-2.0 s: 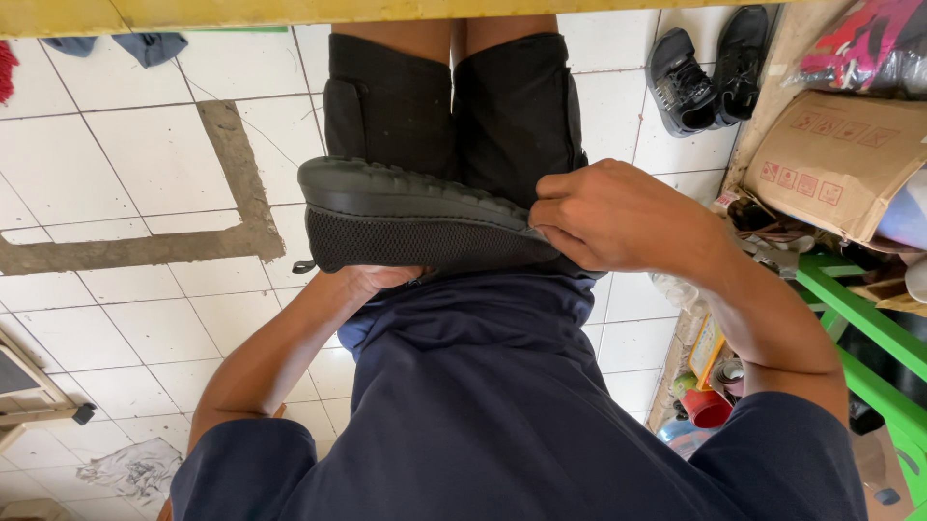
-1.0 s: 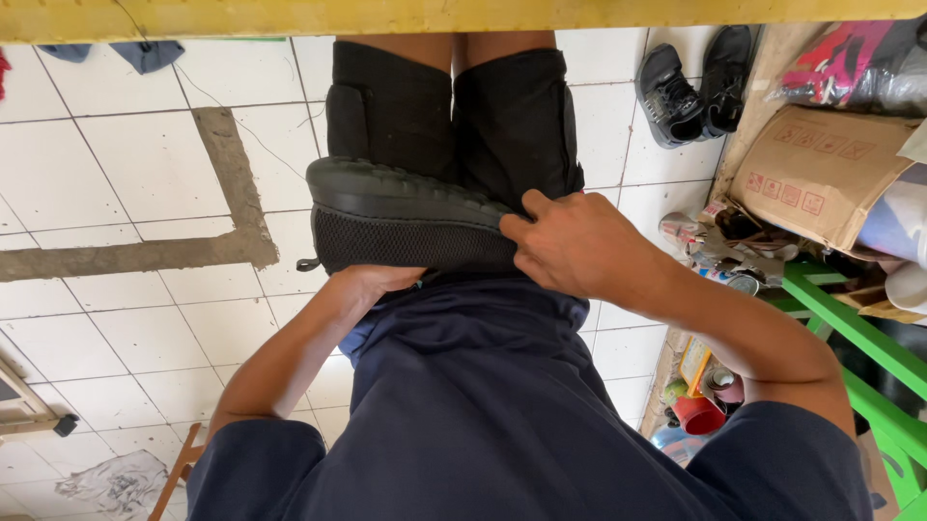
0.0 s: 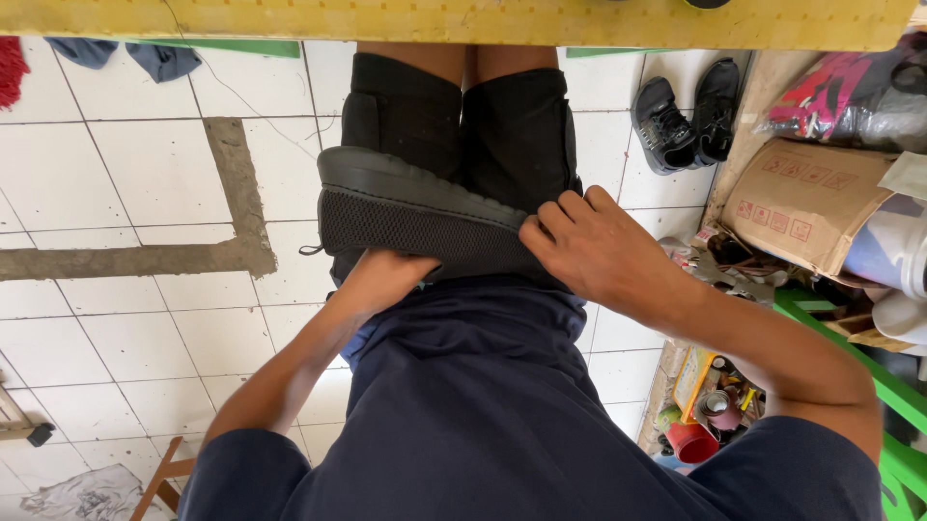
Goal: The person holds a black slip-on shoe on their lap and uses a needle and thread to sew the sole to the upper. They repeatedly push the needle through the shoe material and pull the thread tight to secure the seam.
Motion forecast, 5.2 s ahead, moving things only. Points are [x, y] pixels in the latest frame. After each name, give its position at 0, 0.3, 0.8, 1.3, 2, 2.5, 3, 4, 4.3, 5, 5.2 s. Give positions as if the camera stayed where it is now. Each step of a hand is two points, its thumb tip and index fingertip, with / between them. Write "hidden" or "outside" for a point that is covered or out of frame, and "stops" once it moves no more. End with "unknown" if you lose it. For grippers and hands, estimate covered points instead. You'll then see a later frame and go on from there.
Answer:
left hand: [427, 270]/[425, 281] [435, 254]/[438, 256] [440, 248]/[454, 241] [409, 245]/[422, 240] [401, 242]/[412, 237] [440, 230]/[448, 225] [434, 238]/[441, 232] [408, 243]/[423, 256] [437, 251]/[456, 257] [421, 260]/[437, 264] [408, 272]/[423, 276]
right hand: [548, 241]/[544, 236] [552, 234]/[548, 232] [554, 227]/[554, 226] [594, 211]/[573, 214] [599, 234]/[593, 257] [589, 240]/[575, 228] [646, 271]/[661, 279] [530, 261]/[595, 268] [541, 269]/[571, 278] [540, 254]/[571, 253] [541, 253]/[571, 253]

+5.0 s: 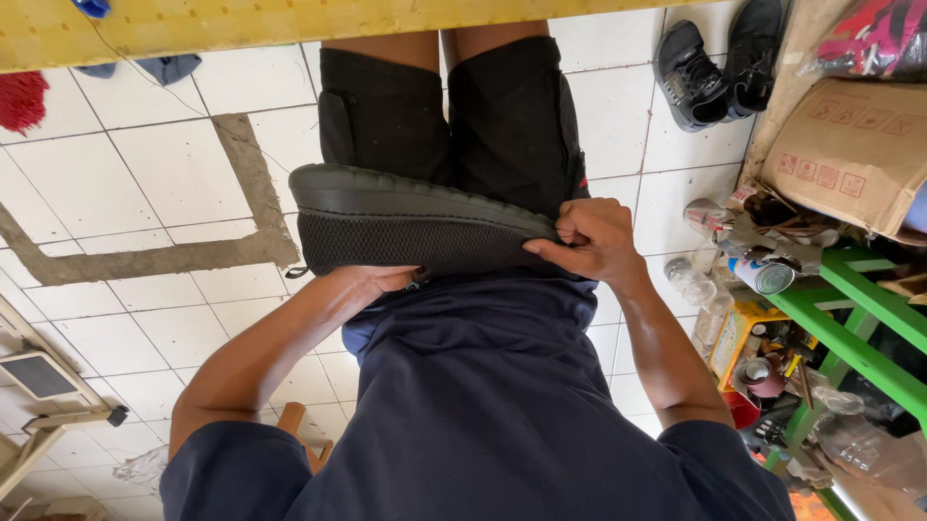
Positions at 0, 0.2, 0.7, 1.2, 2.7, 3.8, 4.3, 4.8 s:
left hand: [417, 256]/[433, 259] [404, 269]/[421, 272] [398, 274]/[413, 276] [402, 266]/[416, 268] [408, 266]/[418, 267] [434, 259]/[442, 260] [436, 263]/[445, 265] [405, 253]/[419, 247]
right hand: [528, 251]/[562, 248] [529, 250]/[561, 248] [556, 241]/[563, 213] [577, 255]/[546, 234] [550, 240]/[541, 236] [536, 239]/[532, 241] [538, 241]/[535, 239] [553, 253]/[539, 246]

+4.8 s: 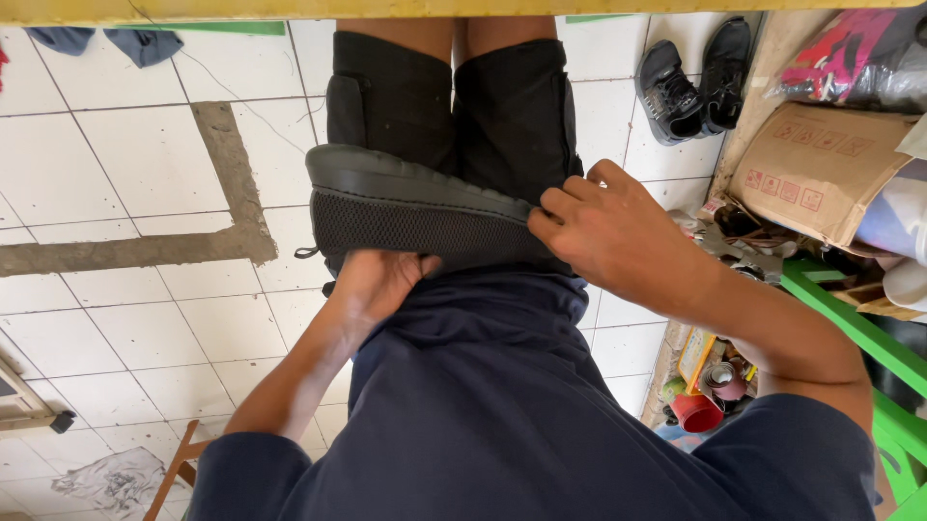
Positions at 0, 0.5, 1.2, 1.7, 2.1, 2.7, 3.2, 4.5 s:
left hand: [409, 239]/[423, 233] [442, 251]/[459, 238] [429, 262]/[429, 264] [435, 254]/[424, 267] [438, 257]/[417, 280] [425, 239]/[432, 233] [453, 234]/[465, 246] [401, 228]/[409, 243]
right hand: [564, 237]/[549, 231] [564, 231]/[550, 221] [573, 215]/[564, 219] [527, 248]/[540, 235] [530, 254]/[538, 242] [545, 241]/[539, 233] [552, 224]/[546, 221] [630, 195]/[611, 199]

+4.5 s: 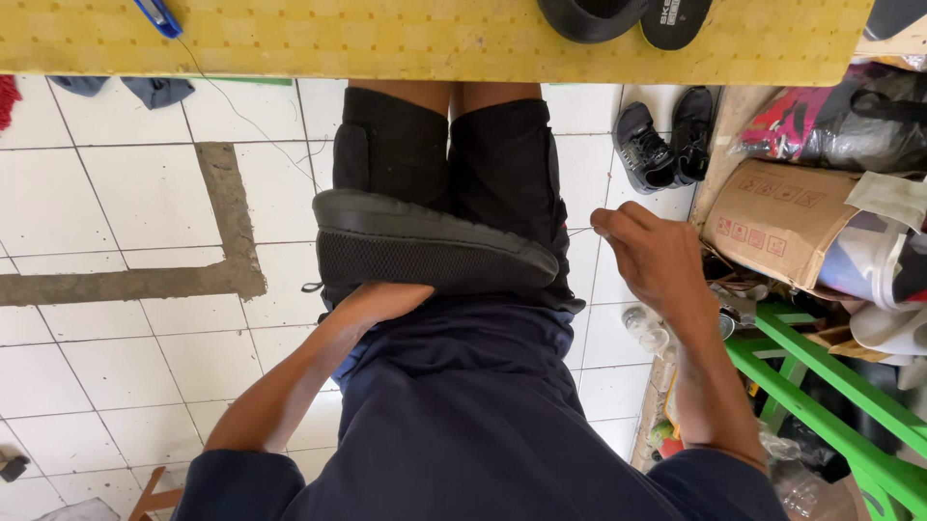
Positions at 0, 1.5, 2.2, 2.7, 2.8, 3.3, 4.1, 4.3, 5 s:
black slip-on shoe: [427, 246] [428, 243] [431, 242] [430, 242] [429, 243] [437, 247] [436, 242] [434, 243] [376, 223]
black sewing thread: [575, 232] [568, 251] hidden hidden hidden [549, 256] [570, 248] [567, 247] [541, 232]
left hand: [396, 264]/[402, 278] [409, 254]/[414, 262] [400, 253]/[415, 252] [420, 275]/[421, 283] [404, 250]/[417, 254] [413, 231]/[424, 242] [367, 214]/[375, 224] [368, 212]/[375, 222] [399, 177]/[406, 185]
right hand: [605, 237]/[588, 241] [591, 274]/[583, 294] [534, 288]/[542, 247] [525, 282]/[568, 286] [526, 292]/[560, 295] [535, 284]/[535, 252] [532, 270]/[561, 263] [531, 270]/[556, 262] [537, 324]/[515, 226]

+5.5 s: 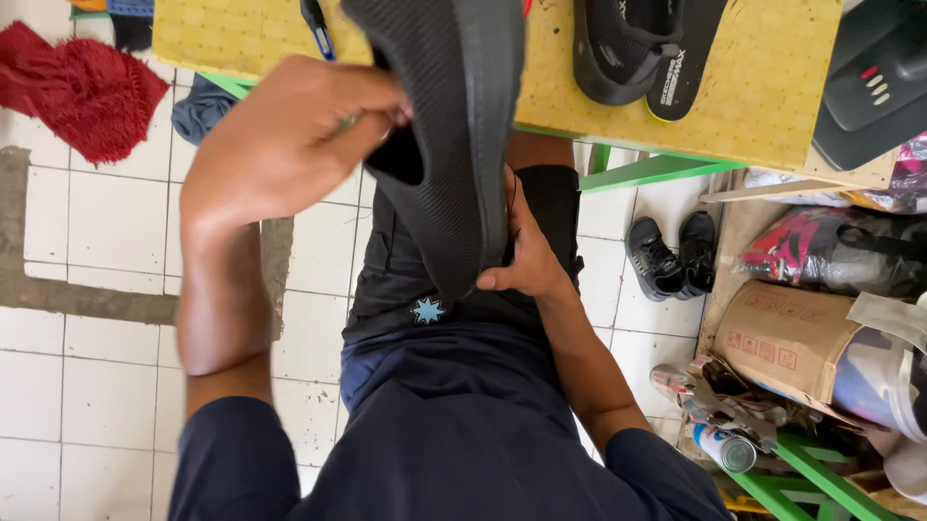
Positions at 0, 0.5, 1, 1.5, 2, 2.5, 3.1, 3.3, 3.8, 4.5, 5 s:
black slip-on shoe: [449, 123] [525, 39] [509, 26] [521, 53] [514, 59] [415, 119] [425, 297] [425, 301] [439, 301] [443, 275] [442, 276]
black sewing thread: [543, 199] [533, 141] [513, 123] [521, 136] [529, 150] [537, 164] [579, 258] [589, 280] hidden hidden hidden
left hand: [387, 126]/[405, 125] [323, 180]/[360, 192] [427, 194]/[439, 199] [425, 185]/[428, 204] [420, 188]/[419, 211] [349, 207]/[363, 199] [425, 332]/[420, 337] [446, 331]/[434, 333] [437, 312]/[452, 315] [435, 288]/[455, 285] [423, 289]/[441, 289]
right hand: [484, 288]/[495, 167] [478, 195]/[568, 82] [471, 137]/[538, 62] [479, 208]/[549, 94] [482, 219]/[543, 97] [517, 234]/[494, 144] [517, 269]/[494, 225] [650, 246]/[627, 277] [610, 245]/[622, 244] [532, 290]/[537, 287] [533, 284]/[534, 281]

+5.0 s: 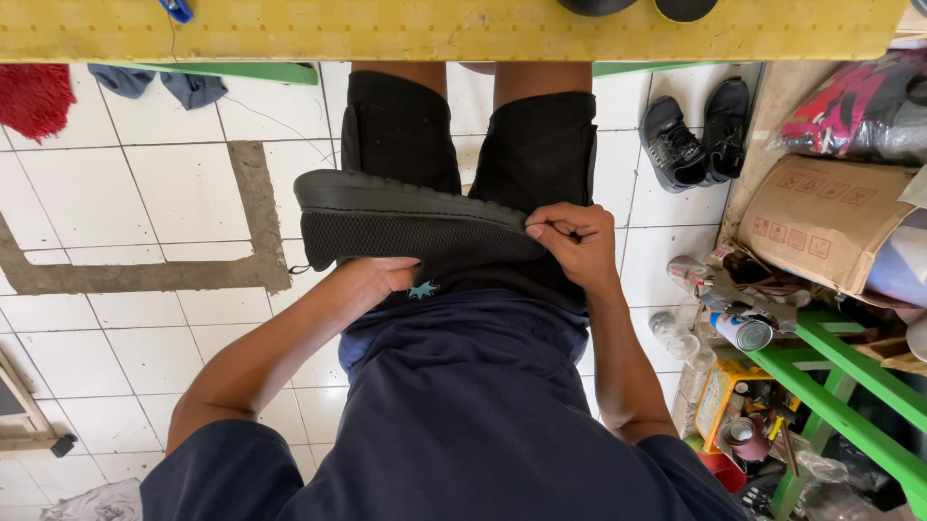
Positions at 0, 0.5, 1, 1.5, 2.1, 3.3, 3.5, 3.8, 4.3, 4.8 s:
sewing needle awl: hidden hidden [625, 175] [524, 225] [523, 225] [528, 223] [524, 228] hidden hidden hidden
left hand: [396, 235]/[418, 233] [377, 239]/[397, 239] [383, 244]/[402, 246] [387, 247]/[404, 250] [389, 260]/[403, 264] [395, 293]/[404, 298] [395, 299]/[403, 304] [397, 304]/[403, 310] [433, 307]/[434, 313] [417, 260]/[420, 261]
right hand: [528, 233]/[529, 229] [529, 230]/[531, 226] [616, 198]/[615, 179] [537, 232]/[523, 230] [537, 232]/[527, 230] [522, 232]/[524, 244] [519, 239]/[522, 248] [510, 241]/[520, 246] [506, 240]/[508, 240] [510, 240]/[513, 237]

